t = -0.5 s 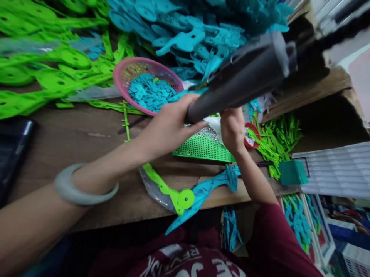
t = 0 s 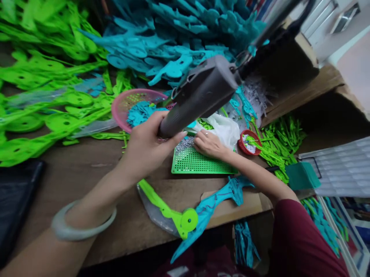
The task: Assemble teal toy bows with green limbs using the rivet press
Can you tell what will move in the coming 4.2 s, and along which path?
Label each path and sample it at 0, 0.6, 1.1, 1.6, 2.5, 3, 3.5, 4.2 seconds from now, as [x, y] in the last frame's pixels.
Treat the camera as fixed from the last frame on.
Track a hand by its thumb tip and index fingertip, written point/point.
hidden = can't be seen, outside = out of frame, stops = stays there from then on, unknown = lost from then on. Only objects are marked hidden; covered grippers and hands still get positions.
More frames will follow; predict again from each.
gray electric screwdriver: [197, 96] [208, 108] [243, 136] [217, 129] [236, 126] [237, 211] [234, 178] [265, 146]
teal toy bow with green limb: [205, 209] [205, 209] [205, 209] [205, 211] [207, 211] [197, 239] [206, 216] [207, 213]
left hand: [185, 132]/[179, 125] [191, 143]/[187, 134] [213, 178]/[210, 173] [180, 237]/[192, 221] [181, 252]/[194, 229] [185, 252]/[192, 239] [185, 248]/[197, 230] [185, 202]/[192, 191]
right hand: [189, 146]/[192, 146] [199, 147]/[199, 141] [220, 163]/[208, 142] [188, 138]/[194, 123] [190, 138]/[197, 132] [143, 239]/[156, 213] [151, 226]/[149, 193] [198, 171]/[201, 175]

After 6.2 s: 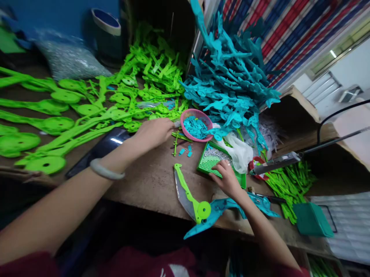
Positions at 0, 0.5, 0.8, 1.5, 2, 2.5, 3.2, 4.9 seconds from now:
left hand: [172, 131]/[172, 131] [164, 138]/[168, 142] [160, 138]/[162, 142] [155, 133]/[160, 137] [157, 127]/[157, 118] [148, 122]/[147, 118] [145, 119]/[140, 116] [144, 90]/[149, 91]
right hand: [209, 171]/[208, 171] [184, 154]/[183, 154] [177, 139]/[176, 139] [191, 161]/[188, 163] [169, 157]/[170, 161] [172, 160]/[170, 160] [168, 162]/[162, 164] [149, 103]/[153, 102]

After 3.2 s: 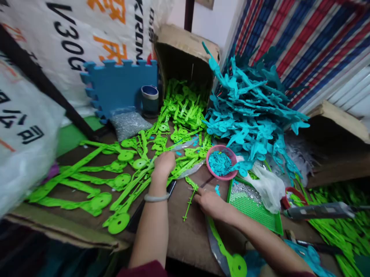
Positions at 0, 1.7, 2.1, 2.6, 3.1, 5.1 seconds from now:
bunch of small teal plastic pieces: [195, 140] [195, 140] [195, 140] [178, 147] hidden [174, 147]
short green limb with disc end: hidden [192, 167] [180, 191] stops
left hand: [179, 161]/[176, 157] [180, 141]/[183, 140] [216, 159]/[218, 158] [228, 168]/[225, 169] [228, 170]/[226, 171] [233, 178]/[234, 176]
right hand: [202, 203]/[196, 204] [180, 141]/[183, 138] [181, 138]/[184, 135] [183, 146]/[186, 145] unknown

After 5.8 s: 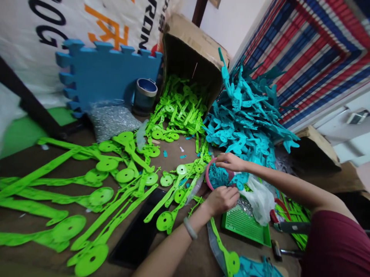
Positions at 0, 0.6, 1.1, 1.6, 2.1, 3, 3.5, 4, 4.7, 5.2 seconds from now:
left hand: [236, 198]/[236, 197] [235, 198]/[233, 198] [235, 197]/[233, 198] [237, 196]/[234, 195] [128, 203]/[137, 182] [114, 198]/[120, 183] [90, 205]/[105, 196] [136, 215]/[137, 210] [124, 228]/[125, 221] [120, 227]/[122, 223]
right hand: [214, 164]/[219, 167] [163, 158]/[167, 152] [181, 157]/[179, 153] [210, 167]/[209, 165] [216, 175]/[215, 171] [162, 172]/[163, 166] [135, 178]/[138, 170] [138, 165]/[140, 163] [145, 165]/[145, 165] [128, 186]/[133, 177]

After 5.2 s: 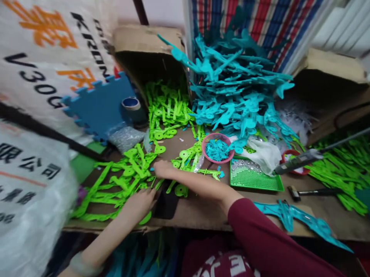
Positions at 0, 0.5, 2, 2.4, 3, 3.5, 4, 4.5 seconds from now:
long green limb with disc end: [153, 196] [158, 195] [158, 188] stops
left hand: [152, 199]/[154, 197] [156, 197]/[156, 193] [213, 143]/[215, 140] [188, 138]/[187, 132] [192, 176]/[190, 163] [188, 171]/[185, 163] [214, 210]/[215, 203] [245, 218]/[250, 206]
right hand: [148, 175]/[151, 170] [153, 165]/[156, 164] [191, 168]/[189, 169] unknown

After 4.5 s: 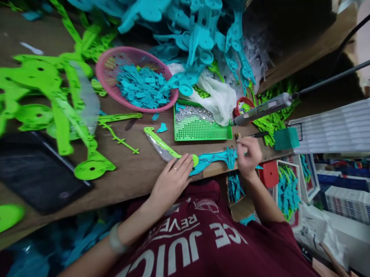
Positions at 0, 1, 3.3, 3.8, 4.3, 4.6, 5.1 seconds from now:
gray electric screwdriver: [263, 109] [259, 118] hidden hidden [285, 119] stops
teal toy bow with green limb: [205, 160] [204, 160] [204, 166] [197, 167] [189, 169] [179, 170] [242, 168]
left hand: [189, 176]/[196, 163] [192, 177]/[197, 164] [198, 181]/[200, 170] unknown
right hand: [237, 146]/[234, 144] [231, 121]/[239, 109] unknown

